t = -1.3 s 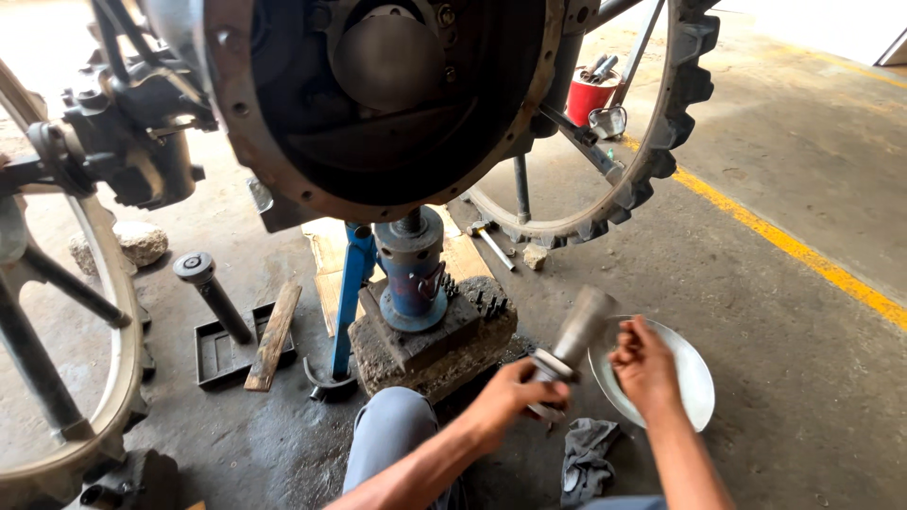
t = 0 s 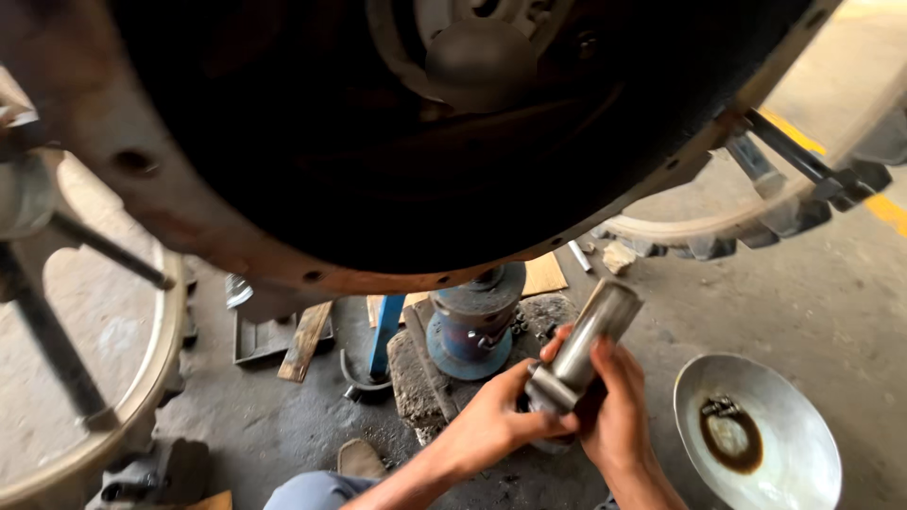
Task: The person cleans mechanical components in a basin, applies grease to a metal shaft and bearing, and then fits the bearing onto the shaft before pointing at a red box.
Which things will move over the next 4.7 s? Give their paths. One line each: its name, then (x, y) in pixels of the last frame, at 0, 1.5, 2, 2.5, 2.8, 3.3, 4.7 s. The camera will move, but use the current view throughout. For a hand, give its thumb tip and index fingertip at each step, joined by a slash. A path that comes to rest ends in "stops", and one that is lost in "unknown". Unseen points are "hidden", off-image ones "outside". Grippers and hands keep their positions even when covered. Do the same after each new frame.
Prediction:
metal shaft with bearing: (577, 360) (642, 355) (645, 350) (649, 338) (647, 336) (662, 336) (612, 369)
left hand: (571, 424)/(560, 383) (599, 375)/(588, 340) (593, 365)/(588, 367) (560, 334)/(604, 376) (573, 350)/(596, 360) (542, 330)/(563, 341) (592, 393)/(584, 318)
right hand: (605, 344)/(568, 333) (693, 333)/(645, 327) (693, 330)/(649, 324) (671, 330)/(658, 317) (665, 328)/(655, 314) (690, 323)/(674, 314) (644, 344)/(618, 338)

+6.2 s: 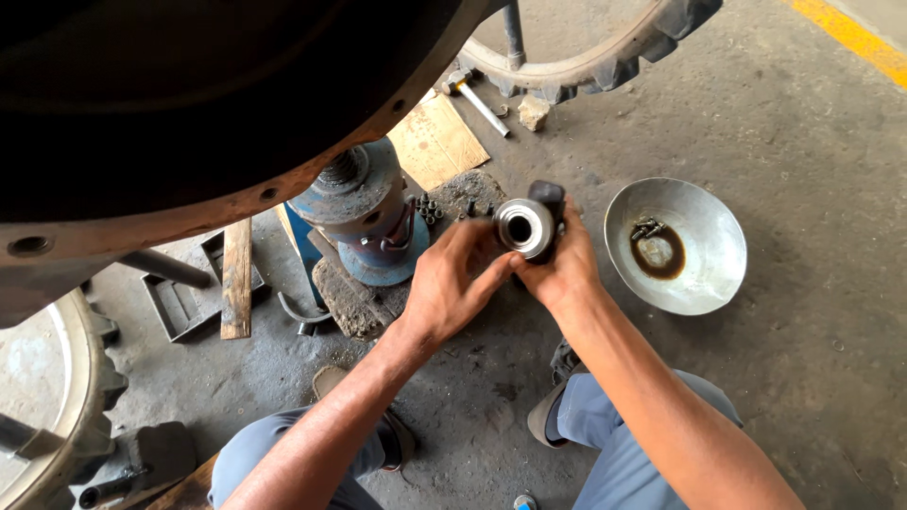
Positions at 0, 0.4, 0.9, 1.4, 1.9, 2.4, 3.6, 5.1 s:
metal shaft with bearing: (530, 224) (540, 231) (591, 303) (681, 292) (685, 217) (682, 201) (675, 219) (676, 216)
round metal basin: (675, 245) (675, 245) (675, 245) (675, 245) (666, 234) (685, 240) outside outside
left hand: (517, 262)/(494, 230) (520, 275)/(498, 194) (613, 347)/(603, 277) (723, 308)/(689, 263) (706, 241)/(682, 204) (702, 222)/(681, 192) (693, 239)/(674, 202) (698, 238)/(678, 204)
right hand: (571, 201)/(534, 197) (578, 204)/(548, 198) (592, 291)/(559, 295) (742, 283)/(725, 291) (663, 295)/(658, 300) (677, 298)/(683, 295) outside outside

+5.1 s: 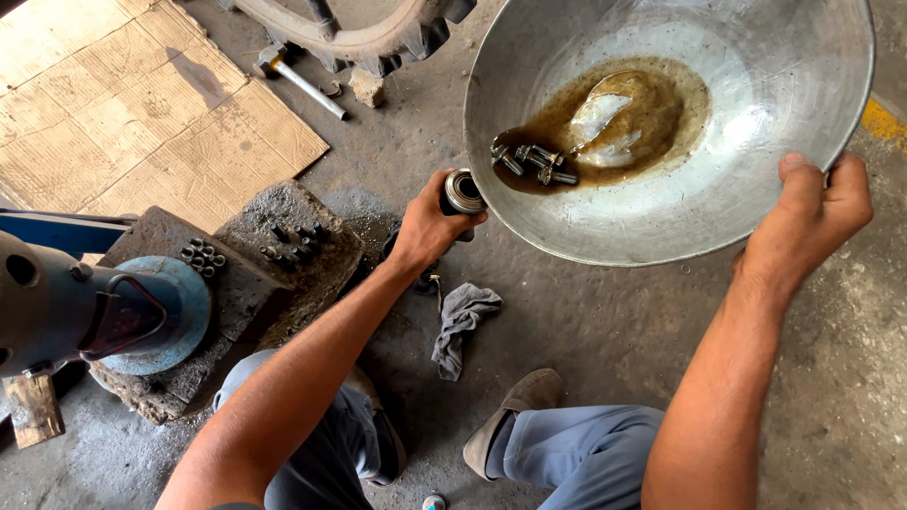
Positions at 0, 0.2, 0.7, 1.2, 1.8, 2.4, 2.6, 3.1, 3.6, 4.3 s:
metal shaft with bearing: (462, 195) (461, 197) (461, 199) (463, 199) (460, 197) (459, 196) (456, 194) (453, 189) (450, 188) (410, 152)
round metal basin: (666, 106) (661, 107) (663, 103) (671, 99) (660, 100) (651, 104) (647, 105) (641, 107) (636, 106) (547, 148)
left hand: (486, 217)/(464, 179) (486, 218)/(464, 180) (485, 221)/(462, 181) (483, 221)/(461, 180) (480, 218)/(459, 177) (479, 216)/(454, 173) (477, 214)/(452, 174) (474, 209)/(448, 172) (472, 207)/(445, 172) (436, 172)/(399, 127)
right hand: (790, 172)/(791, 157) (785, 171)/(787, 151) (781, 169)/(785, 145) (789, 170)/(793, 150) (782, 169)/(784, 151) (779, 177)/(789, 155) (775, 180)/(783, 155) (777, 180)/(783, 156) (776, 179)/(784, 153) (620, 212)/(628, 208)

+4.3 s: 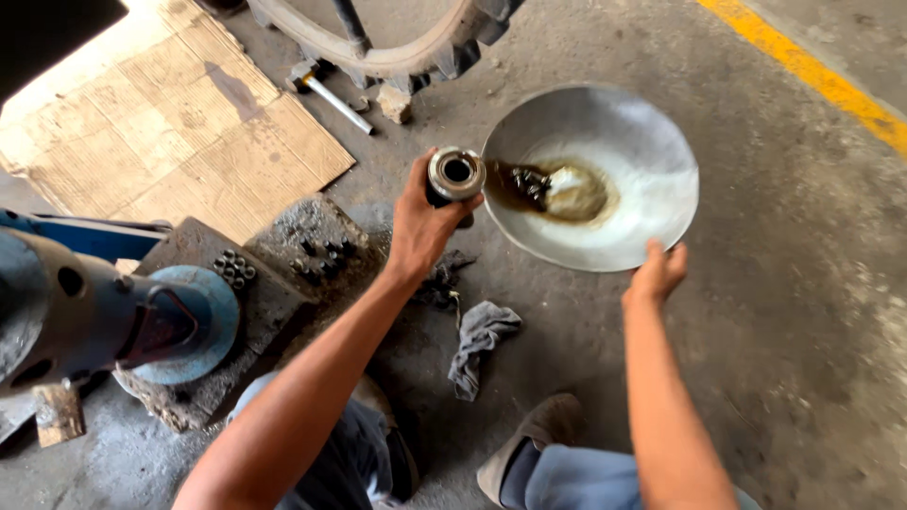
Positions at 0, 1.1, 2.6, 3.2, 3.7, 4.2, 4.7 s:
metal shaft with bearing: (455, 177) (459, 205) (576, 239) (589, 240) (584, 241) (615, 218) (605, 236)
round metal basin: (590, 177) (482, 208) stops
grey cloth rag: (479, 344) (472, 348) (517, 363) stops
left hand: (481, 198)/(445, 151) (484, 235)/(452, 168) (584, 295)/(566, 212) (578, 275)/(558, 204) (563, 257)/(550, 197) (562, 231)/(564, 211) (623, 175)/(619, 151)
right hand: (652, 240)/(661, 236) (484, 327)/(491, 322) (559, 267)/(573, 236) (558, 265)/(585, 230) (561, 265)/(586, 228) (579, 251)/(604, 214) (579, 259)/(601, 220)

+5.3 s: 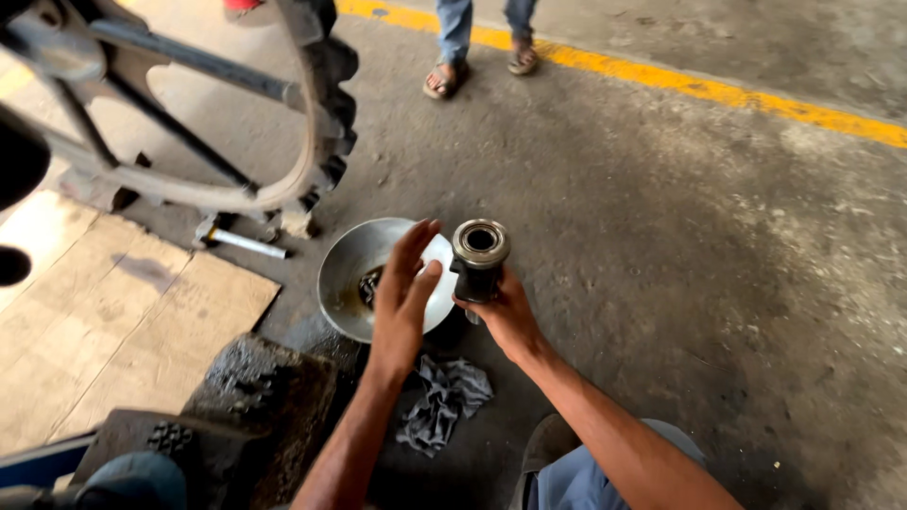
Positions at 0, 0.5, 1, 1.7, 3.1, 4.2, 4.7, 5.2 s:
metal shaft with bearing: (479, 259) (479, 260) (463, 270) (476, 264) (468, 269) (461, 275) (462, 274) (468, 269)
left hand: (432, 262)/(424, 223) (432, 270)/(430, 241) (475, 295)/(437, 221) (449, 276)/(443, 241) (460, 289)/(461, 268) (457, 283)/(456, 256) (463, 294)/(465, 264) (452, 291)/(452, 271)

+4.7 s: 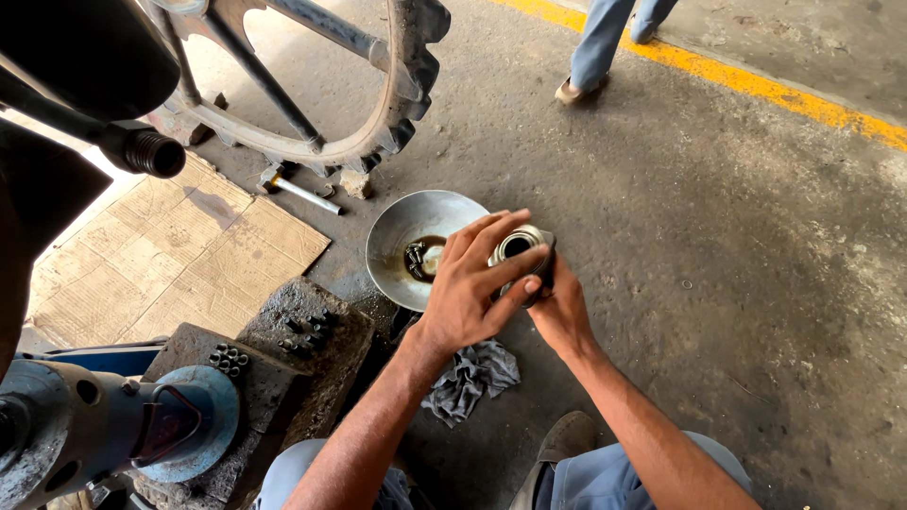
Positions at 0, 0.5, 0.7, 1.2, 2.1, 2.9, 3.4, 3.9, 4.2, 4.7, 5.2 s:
metal shaft with bearing: (527, 259) (531, 256) (521, 261) (532, 252) (534, 251) (535, 252) (530, 252) (519, 291) (520, 267) (516, 290) (501, 280)
left hand: (532, 279)/(537, 250) (520, 274)/(522, 254) (527, 271)/(533, 244) (521, 270)/(524, 241) (526, 274)/(531, 242) (522, 273)/(527, 244) (501, 252)/(503, 223) (527, 264)/(533, 254) (509, 253)/(498, 257) (523, 258)/(523, 257) (500, 241)/(503, 244)
right hand: (516, 279)/(526, 248) (514, 275)/(524, 248) (511, 278)/(518, 248) (512, 280)/(518, 251) (514, 281)/(520, 250) (513, 284)/(519, 253) (506, 287)/(515, 255) (491, 296)/(495, 266) (500, 298)/(504, 268) (492, 298)/(495, 268) (491, 300)/(496, 270)

